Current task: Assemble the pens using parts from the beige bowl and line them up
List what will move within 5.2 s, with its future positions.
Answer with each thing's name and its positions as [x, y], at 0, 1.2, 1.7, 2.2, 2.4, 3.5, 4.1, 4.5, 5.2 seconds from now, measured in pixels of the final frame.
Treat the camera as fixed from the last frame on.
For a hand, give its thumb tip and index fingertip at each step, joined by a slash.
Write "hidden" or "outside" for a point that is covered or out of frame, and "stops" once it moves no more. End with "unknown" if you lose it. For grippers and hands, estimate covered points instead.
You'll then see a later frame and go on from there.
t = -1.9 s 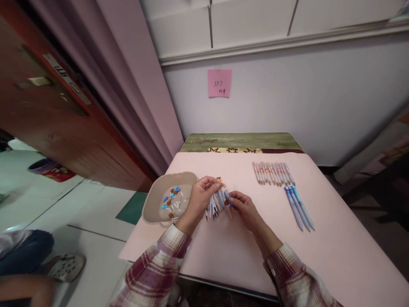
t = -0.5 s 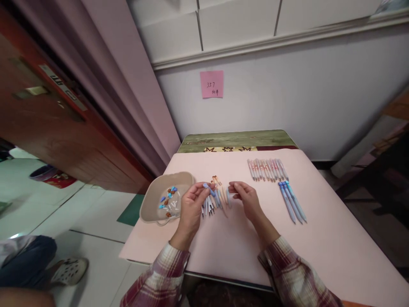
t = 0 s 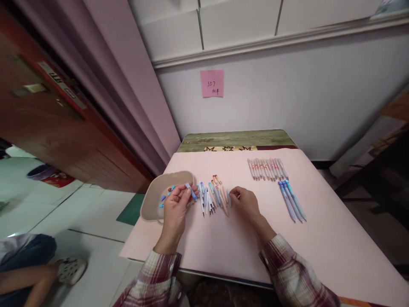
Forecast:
blue pen upper barrel: [191, 191] [171, 208] [185, 208] [175, 209] [173, 209] [188, 221] [190, 223] [188, 223] [197, 226]
pale blue pen lower barrel: hidden hidden [202, 196] [192, 194] [189, 194] [206, 207] [208, 209] [204, 208] [213, 213]
white pen refill: hidden hidden hidden hidden hidden [218, 178] [214, 188] [207, 198] [201, 210]
left hand: [191, 189]/[191, 185] [171, 201]/[172, 198] [199, 206]/[198, 197] [189, 203]/[189, 202] [184, 203]/[185, 201] [203, 217]/[203, 216] [205, 220]/[205, 219] [203, 218]/[204, 216] [198, 217]/[204, 213]
right hand: [233, 195]/[231, 197] [203, 204]/[206, 190] [204, 195]/[212, 191] [202, 196]/[205, 198] [209, 209]/[212, 212] [210, 190]/[213, 191] [207, 201]/[210, 200] [201, 215]/[206, 205] [217, 218]/[219, 215]

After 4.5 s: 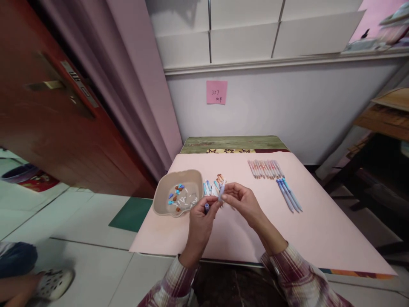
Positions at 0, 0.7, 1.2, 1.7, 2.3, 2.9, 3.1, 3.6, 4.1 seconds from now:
blue pen upper barrel: [207, 207] [215, 211] [217, 203] [219, 205] [209, 198] stops
pale blue pen lower barrel: [221, 194] [228, 199] [245, 200] [243, 202] [232, 206] [231, 205] stops
white pen refill: [224, 185] [217, 197] [229, 200] [229, 205] hidden hidden hidden hidden hidden
left hand: [221, 202]/[220, 202] [215, 202]/[220, 200] [220, 204]/[223, 203] [223, 206]/[220, 201] [211, 197]/[212, 197] stops
right hand: [222, 197]/[223, 192] [233, 202]/[233, 201] [240, 202]/[238, 199] [239, 205]/[236, 202] [229, 207]/[229, 203] [228, 206]/[230, 205] [228, 205]/[230, 204] [226, 207]/[230, 201] [227, 207]/[231, 201]

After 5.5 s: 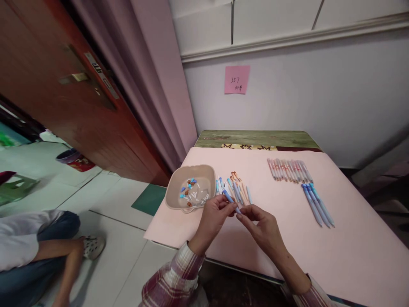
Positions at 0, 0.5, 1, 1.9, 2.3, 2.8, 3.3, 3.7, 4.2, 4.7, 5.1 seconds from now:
blue pen upper barrel: [228, 197] [233, 198] [228, 199] [237, 203] [253, 197] [304, 186] [304, 185] [302, 190] stops
pale blue pen lower barrel: [237, 210] [241, 209] [237, 211] [246, 217] [268, 214] [315, 201] [312, 194] [310, 202] stops
small blue pen cap: hidden hidden [214, 183] [232, 194] [247, 186] [300, 177] [301, 179] [299, 182] stops
left hand: [239, 205]/[237, 202] [184, 192]/[187, 187] [211, 181]/[211, 179] [233, 191]/[230, 188] [252, 189]/[246, 185] [270, 199]/[263, 195] [255, 210]/[250, 211] [239, 198]/[235, 199] [198, 179]/[195, 180] [189, 177]/[186, 178] [190, 176]/[187, 178]
right hand: [239, 215]/[240, 216] [241, 212]/[242, 216] [240, 215]/[241, 220] [245, 220]/[245, 223] [262, 218]/[261, 218] [312, 209]/[311, 207] [309, 201]/[310, 204] [310, 203]/[314, 205] [259, 193]/[259, 197] [250, 175]/[249, 179] [242, 177]/[242, 180]

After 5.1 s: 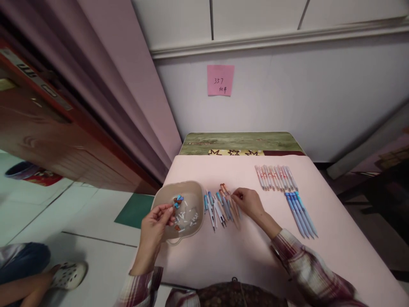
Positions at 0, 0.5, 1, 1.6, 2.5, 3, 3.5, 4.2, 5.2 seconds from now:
light blue pen upper barrel: hidden hidden [233, 194] [229, 204] [240, 194] [229, 205] [218, 205] stops
left hand: [175, 208]/[172, 206] [163, 215]/[160, 214] [175, 213]/[172, 212] [224, 210]/[219, 206] [191, 200]/[187, 196] [169, 212]/[169, 214] [182, 205]/[181, 208] [202, 193]/[202, 197] [220, 207]/[216, 200]
right hand: [233, 196]/[233, 199] [211, 195]/[214, 192] [232, 190]/[232, 194] [228, 207]/[230, 204] [243, 198]/[243, 195] [230, 204]/[227, 204] [218, 213]/[218, 212] [220, 214]/[220, 213] [223, 212]/[220, 208]

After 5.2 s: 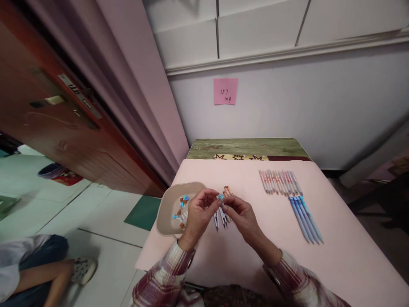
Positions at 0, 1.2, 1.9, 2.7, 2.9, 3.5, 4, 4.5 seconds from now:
light blue pen upper barrel: [222, 201] [215, 207] [221, 202] [221, 203] [221, 204] stops
left hand: [221, 201]/[218, 196] [215, 206]/[214, 203] [182, 210]/[184, 211] unknown
right hand: [223, 207]/[221, 204] [216, 213]/[216, 209] [222, 211]/[222, 209] stops

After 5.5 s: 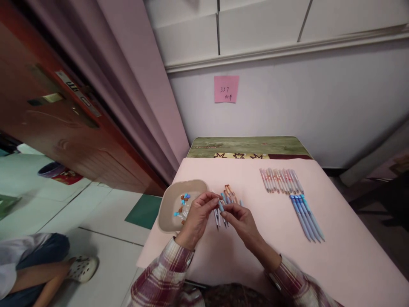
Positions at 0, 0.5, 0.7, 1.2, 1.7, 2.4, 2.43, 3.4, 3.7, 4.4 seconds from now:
light blue pen upper barrel: [221, 206] [222, 205] [222, 205] [201, 197] [191, 198] [190, 198] [191, 199] [203, 201] [199, 200] [202, 203]
left hand: [218, 200]/[218, 199] [219, 201]/[219, 198] [218, 201]/[218, 197] [198, 194]/[198, 192] [190, 193]/[193, 191] [190, 194]/[192, 192] [190, 194]/[192, 192] [202, 196]/[204, 195] [198, 197]/[199, 193] [202, 199]/[200, 195]
right hand: [223, 214]/[220, 211] [224, 213]/[221, 210] [224, 213]/[221, 209] [247, 194]/[245, 194] [239, 225]/[244, 225] [225, 213]/[224, 213] [223, 215]/[222, 216] [244, 210]/[247, 217] [246, 211]/[247, 217] [248, 210]/[249, 218]

